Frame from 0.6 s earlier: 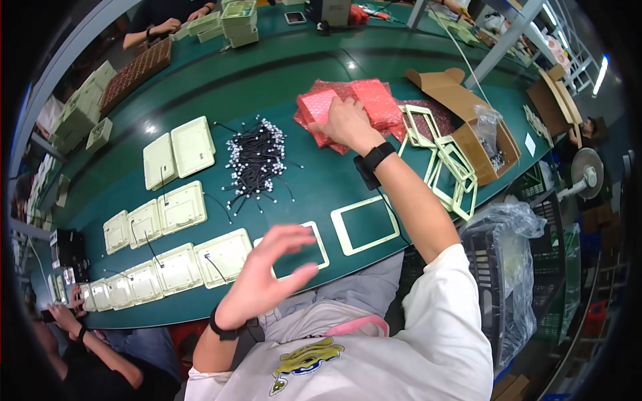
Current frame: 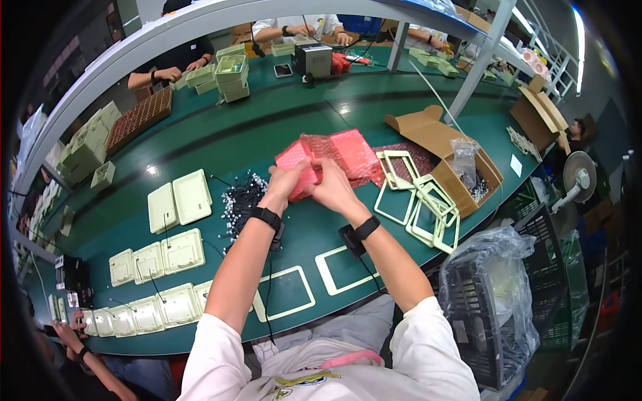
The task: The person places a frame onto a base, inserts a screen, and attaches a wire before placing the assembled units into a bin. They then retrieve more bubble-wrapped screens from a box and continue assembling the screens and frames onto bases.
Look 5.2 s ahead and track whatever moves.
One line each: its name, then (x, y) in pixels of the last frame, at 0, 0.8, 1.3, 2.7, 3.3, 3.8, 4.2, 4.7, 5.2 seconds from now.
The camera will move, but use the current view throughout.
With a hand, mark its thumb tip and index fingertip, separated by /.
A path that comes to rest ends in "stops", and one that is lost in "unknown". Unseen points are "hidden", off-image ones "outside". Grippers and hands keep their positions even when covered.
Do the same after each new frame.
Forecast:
red bubble-wrap pouch: (297, 165) (294, 168) (307, 165) (305, 178) stops
white screen panel: hidden hidden (346, 139) (275, 290) (295, 307) (285, 292) (279, 290) (281, 290) (284, 287)
white screen panel: hidden (316, 166) (352, 143) (372, 242) (366, 253) (366, 252) (366, 252) (364, 254) (338, 296)
left hand: (305, 159)/(286, 168) (291, 158)/(302, 156) (303, 165)/(303, 161) (267, 315)/(265, 268) (294, 333)/(286, 290) (286, 320)/(276, 279) (277, 318)/(268, 276) (280, 318)/(269, 277) (284, 317)/(276, 276)
right hand: (307, 185)/(319, 157) (318, 182)/(325, 167) (363, 149)/(368, 145) (383, 225)/(377, 208) (369, 261)/(364, 236) (372, 276)/(348, 244) (373, 275)/(349, 243) (370, 278)/(346, 246) (349, 326)/(319, 297)

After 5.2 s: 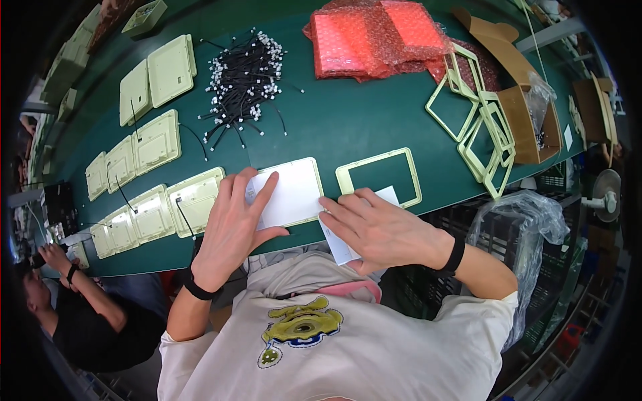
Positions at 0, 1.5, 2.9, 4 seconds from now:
white screen panel: (359, 225) (380, 185) (382, 187) (372, 185)
left hand: (280, 232)/(275, 177) (337, 228)/(345, 200) (338, 232)/(352, 198) (242, 141)/(241, 140)
right hand: (361, 259)/(330, 215) (375, 217)/(351, 182) (386, 241)/(382, 181) (318, 101)/(313, 95)

